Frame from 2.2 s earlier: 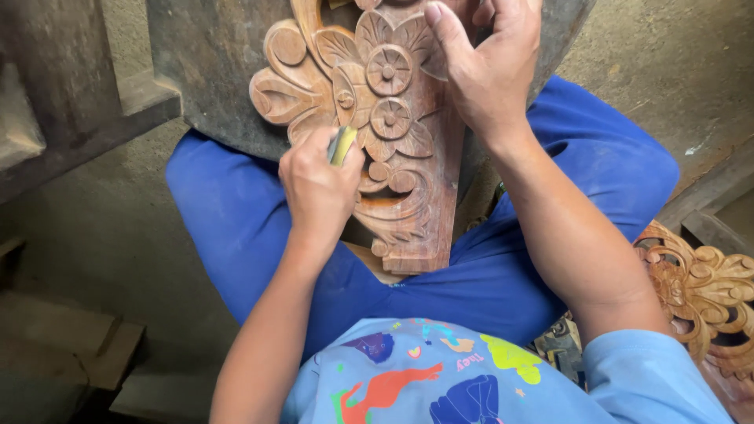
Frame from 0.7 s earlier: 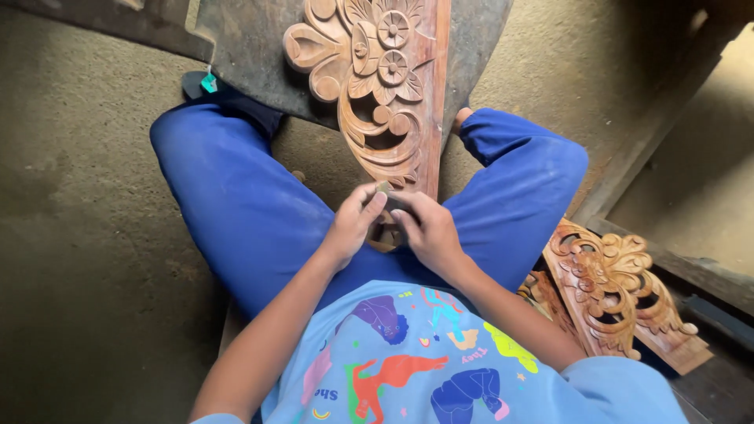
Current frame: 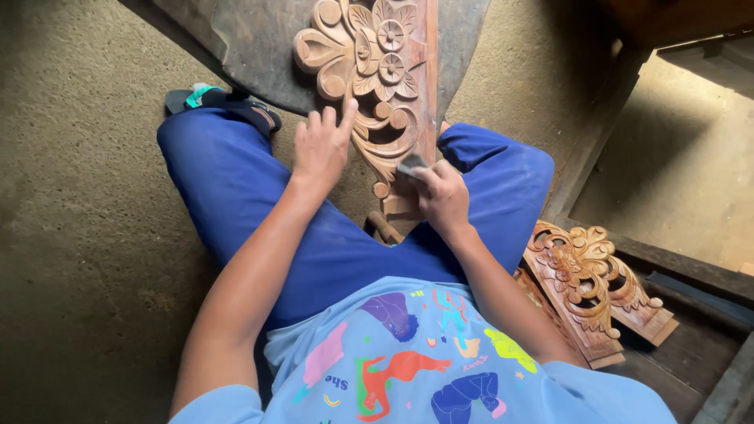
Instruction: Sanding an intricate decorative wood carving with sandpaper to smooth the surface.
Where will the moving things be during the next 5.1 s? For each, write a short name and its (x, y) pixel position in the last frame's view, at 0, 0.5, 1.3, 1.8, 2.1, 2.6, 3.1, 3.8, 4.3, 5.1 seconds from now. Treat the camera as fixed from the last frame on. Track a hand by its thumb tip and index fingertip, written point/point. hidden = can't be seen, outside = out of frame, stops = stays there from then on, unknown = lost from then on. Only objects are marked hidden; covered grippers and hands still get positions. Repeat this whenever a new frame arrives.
folded gray sandpaper: (411, 167) (350, 94) (380, 129) (398, 196) (408, 147) (400, 138) (399, 158) (407, 176) (397, 161) (414, 141)
long floral carved wooden panel: (386, 57) (384, 39) (389, 45) (381, 55) (382, 56) (375, 56) (372, 62) (378, 58) (377, 71) (376, 70)
left hand: (340, 131)/(354, 103) (342, 141)/(350, 119) (341, 118)/(369, 138) (333, 120)/(368, 139) (334, 119)/(368, 136) (337, 123)/(366, 142) stops
right hand: (411, 176)/(413, 169) (348, 111)/(350, 91) (386, 139)/(372, 121) (396, 197)/(380, 183) (410, 159)/(396, 141) (400, 161)/(382, 144) (406, 164)/(389, 150) (409, 180)/(398, 159) (392, 175)/(384, 163) (421, 149)/(410, 140)

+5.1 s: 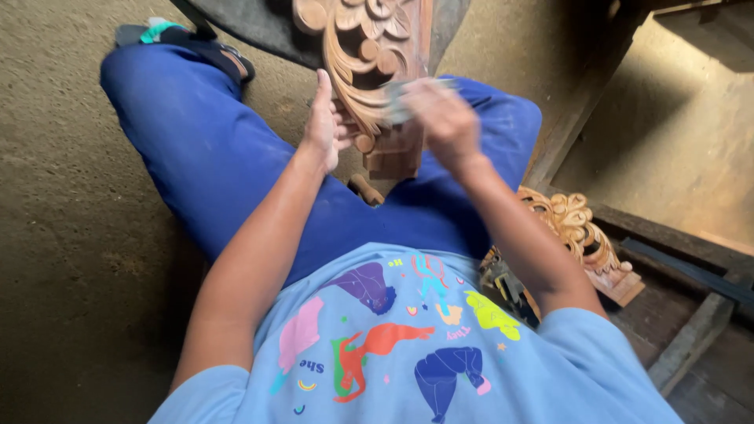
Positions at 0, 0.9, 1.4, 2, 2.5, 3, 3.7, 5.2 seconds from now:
folded gray sandpaper: (410, 100) (378, 155) (427, 89) (401, 159) (393, 116) (364, 110) (417, 58) (362, 73)
long floral carved wooden panel: (375, 9) outside (376, 22) (378, 5) (371, 7) outside outside outside
left hand: (317, 77)/(354, 100) (322, 71)/(359, 98) (322, 77)/(354, 93) (316, 71)/(359, 97) (307, 66)/(347, 89) (296, 60)/(345, 77) (294, 65)/(341, 78) (304, 70)/(349, 91)
right hand: (417, 110)/(406, 99) (389, 162)/(377, 138) (422, 131)/(420, 99) (407, 174)/(391, 152) (391, 135)/(396, 114) (366, 119)/(376, 114) (414, 68)/(414, 52) (378, 91)/(367, 59)

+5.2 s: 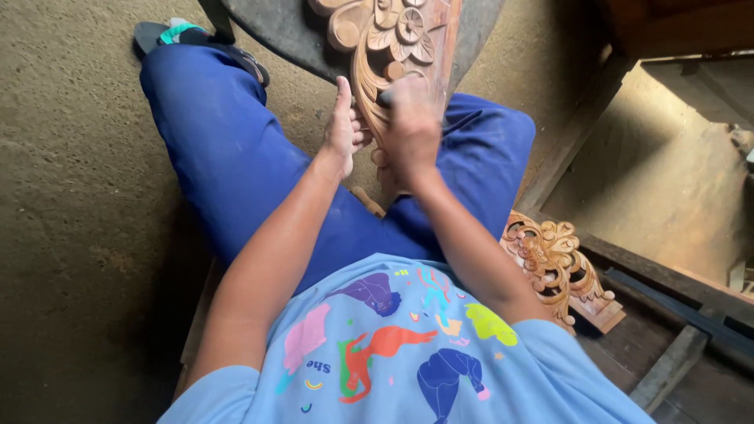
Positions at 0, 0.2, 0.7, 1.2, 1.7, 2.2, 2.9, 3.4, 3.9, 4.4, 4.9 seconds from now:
folded gray sandpaper: (390, 97) (409, 90) (431, 94) (430, 79) (412, 36) (372, 89) (384, 51) (374, 150) (394, 69) (385, 55) (382, 46)
long floral carved wooden panel: (405, 20) (396, 27) (400, 24) (398, 20) (405, 21) (403, 17) (415, 18) (401, 33) (395, 24) stops
left hand: (335, 86)/(372, 111) (335, 75)/(366, 111) (336, 85)/(368, 100) (337, 85)/(370, 103) (343, 88)/(381, 111) (339, 88)/(379, 110) (343, 101)/(367, 116) (360, 132)/(362, 148) outside outside outside
right hand: (402, 116)/(397, 85) (404, 115)/(399, 83) (415, 105)/(410, 87) (417, 93)/(404, 77) (402, 60)/(400, 37) (376, 99)/(367, 62) (391, 92)/(381, 64) (369, 143)/(378, 111) (381, 75)/(400, 70) (373, 64)/(400, 57) (379, 57)/(396, 45)

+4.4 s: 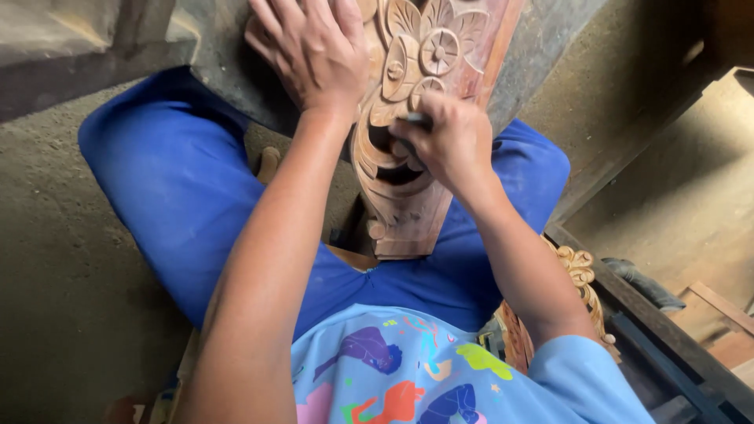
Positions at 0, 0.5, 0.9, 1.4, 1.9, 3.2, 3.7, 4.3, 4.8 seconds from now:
folded gray sandpaper: (412, 120) (408, 113) (393, 111) (413, 111) (473, 32) (508, 28) (547, 25) (512, 59) (476, 147)
left hand: outside outside/(321, 3) outside/(326, 7) outside outside outside/(333, 2) outside/(335, 2) (351, 1)/(335, 7) (344, 4)/(327, 5)
right hand: (398, 127)/(429, 125) (404, 124)/(425, 116) (386, 119)/(410, 108) (388, 108)/(425, 110) (457, 37)/(479, 35) (481, 28)/(501, 44) (518, 23)/(533, 30) (497, 56)/(519, 69) (460, 142)/(474, 141)

